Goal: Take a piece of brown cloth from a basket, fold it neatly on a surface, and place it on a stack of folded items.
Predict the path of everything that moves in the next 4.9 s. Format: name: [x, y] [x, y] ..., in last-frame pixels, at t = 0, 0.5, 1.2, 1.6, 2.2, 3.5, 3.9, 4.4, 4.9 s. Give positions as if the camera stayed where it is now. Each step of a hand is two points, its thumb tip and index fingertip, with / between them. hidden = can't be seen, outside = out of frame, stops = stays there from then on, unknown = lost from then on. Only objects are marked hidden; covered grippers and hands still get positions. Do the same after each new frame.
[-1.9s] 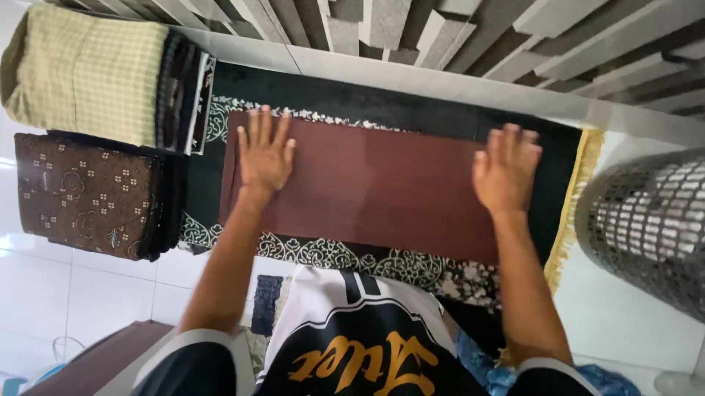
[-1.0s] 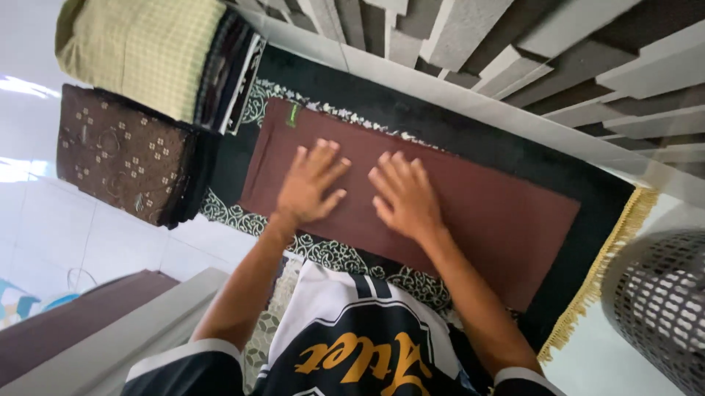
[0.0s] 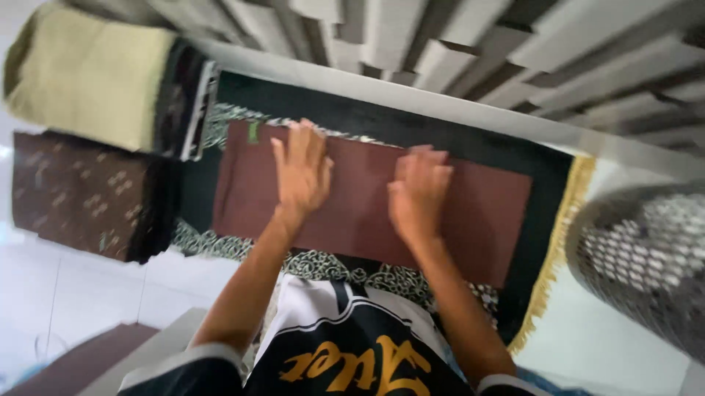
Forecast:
plain reddish-brown cloth: [369, 200] [369, 200] [369, 200] [369, 200] [369, 200] [371, 217] [374, 224] [384, 199] [377, 212]
left hand: [330, 159]/[325, 130] [351, 177]/[343, 145] [342, 236]/[332, 191] [382, 254]/[387, 219] [338, 246]/[324, 205] [268, 154]/[274, 147] [246, 166]/[248, 147] [172, 199]/[179, 203] [274, 261]/[273, 248]
right hand: [392, 182]/[411, 149] [519, 195]/[550, 176] [504, 219]/[534, 198] [385, 245]/[382, 217] [408, 245]/[403, 235] [492, 208]/[493, 191] [514, 216]/[519, 216] [582, 277]/[581, 270] [459, 288]/[468, 271]

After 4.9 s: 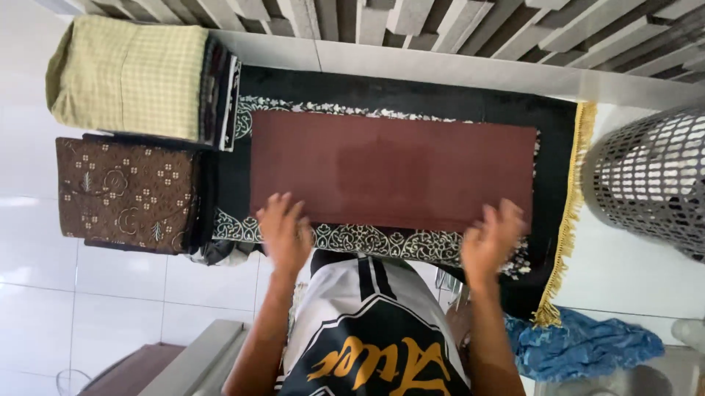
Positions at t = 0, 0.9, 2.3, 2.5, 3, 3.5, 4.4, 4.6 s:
plain reddish-brown cloth: [391, 172] [401, 163] [437, 176] [448, 182] [451, 179] [458, 170] [448, 181] [448, 177]
left hand: [303, 217]/[302, 203] [288, 191]/[245, 168] [393, 244]/[407, 199] [395, 219]/[397, 185] [393, 212]/[387, 167] [395, 209]/[387, 164] [368, 196]/[370, 165] [369, 146]/[371, 117]
right hand: [481, 225]/[489, 205] [317, 112]/[329, 89] [440, 156]/[433, 160] [412, 169]/[419, 153] [422, 163]/[429, 148] [421, 198]/[431, 159] [417, 179]/[435, 157] [413, 170]/[442, 141]

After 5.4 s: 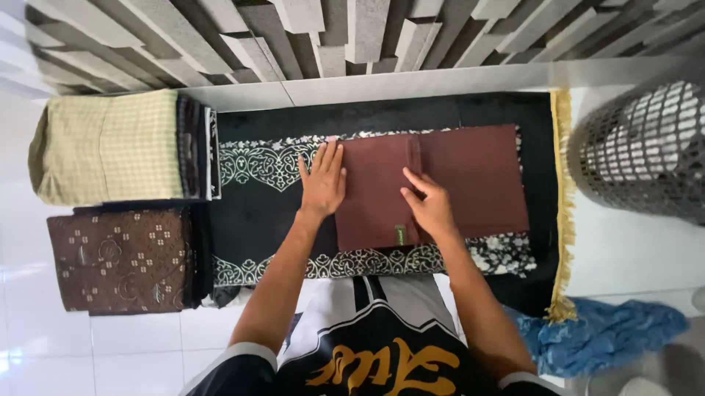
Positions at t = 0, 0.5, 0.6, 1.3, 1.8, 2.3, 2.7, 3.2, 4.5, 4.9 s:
plain reddish-brown cloth: [428, 187] [423, 207] [414, 210] [414, 205] [414, 200] [415, 203] [415, 203] [415, 203] [480, 195] [485, 190]
left hand: [344, 171]/[342, 146] [347, 213]/[336, 190] [343, 230]/[329, 207] [350, 216]/[333, 193] [358, 230]/[348, 200] [350, 213]/[342, 181] [353, 202]/[341, 176] [347, 209]/[341, 185] [502, 209]/[470, 169] [528, 225]/[512, 190]
right hand: [401, 190]/[401, 167] [394, 221]/[397, 194] [386, 233]/[387, 200] [397, 224]/[396, 192] [406, 248]/[398, 218] [347, 241]/[341, 214] [388, 229]/[406, 199] [392, 194]/[408, 167] [446, 268]/[444, 261] [549, 234]/[540, 241]

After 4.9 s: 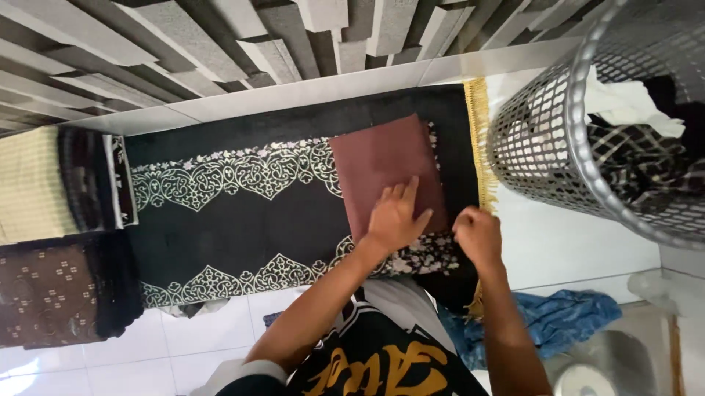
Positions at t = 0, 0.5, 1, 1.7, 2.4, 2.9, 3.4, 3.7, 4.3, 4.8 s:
plain reddish-brown cloth: [389, 179] [383, 192] [383, 192] [381, 197] [377, 195] [377, 195] [380, 192] [386, 185] [358, 179] [289, 204]
left hand: [429, 212]/[414, 178] [377, 254]/[382, 221] [374, 255]/[388, 227] [368, 212]/[359, 180] [374, 237]/[369, 205] [350, 265]/[347, 246] [357, 254]/[349, 252] [350, 188]/[331, 181] [310, 173]/[304, 158] [250, 221]/[239, 215]
right hand: [459, 219]/[452, 227] [420, 199]/[428, 203] [419, 200]/[431, 206] [416, 210]/[427, 197] [371, 193]/[385, 159] [387, 160]/[400, 133] [406, 197]/[423, 171] [419, 205]/[429, 204] [406, 185]/[423, 178] [305, 172]/[329, 153]

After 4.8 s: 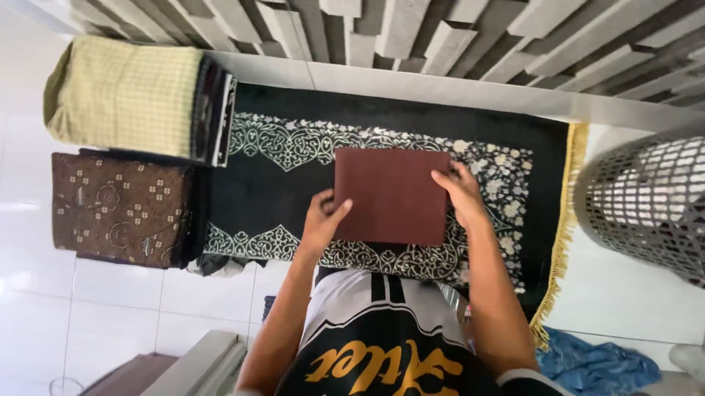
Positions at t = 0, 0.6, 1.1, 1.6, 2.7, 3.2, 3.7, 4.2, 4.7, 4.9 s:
plain reddish-brown cloth: [391, 196] [388, 202] [388, 202] [390, 201] [387, 175] [390, 180] [390, 180] [390, 180] [393, 188] [393, 186]
left hand: [351, 201]/[333, 192] [369, 196]/[374, 175] [347, 190]/[338, 162] [374, 174]/[366, 149] [348, 238]/[349, 227] [371, 198]/[365, 170] [377, 192]/[369, 158] [372, 194]/[366, 165] [353, 198]/[335, 175] [354, 196]/[333, 183]
right hand: [425, 170]/[444, 158] [394, 199]/[394, 174] [425, 193]/[450, 170] [413, 178]/[411, 157] [420, 233]/[414, 231] [423, 192]/[430, 162] [374, 184]/[381, 158] [397, 184]/[403, 158] [446, 196]/[458, 179] [430, 193]/[455, 185]

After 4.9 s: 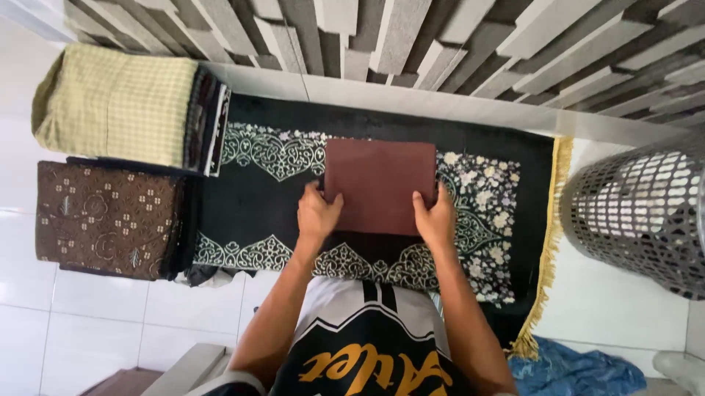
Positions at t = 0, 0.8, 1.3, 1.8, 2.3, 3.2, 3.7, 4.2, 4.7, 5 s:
plain reddish-brown cloth: [379, 186] [356, 216] [259, 229] [122, 254] [70, 222] [68, 227] [13, 216] stops
left hand: [340, 198]/[318, 185] [317, 232]/[324, 184] [225, 264]/[216, 207] [103, 289]/[95, 228] [28, 222]/[38, 215] [14, 195]/[20, 187] [46, 185]/[17, 163] [66, 181]/[46, 158] [55, 203]/[24, 178] [70, 207]/[34, 176]
right hand: [415, 192]/[439, 184] [412, 220]/[411, 206] [328, 227]/[331, 192] [214, 237]/[214, 197] [163, 227]/[172, 194] [114, 222]/[131, 220] [40, 240]/[41, 187] [78, 230]/[64, 178] [84, 229]/[69, 176] [89, 252]/[63, 199]

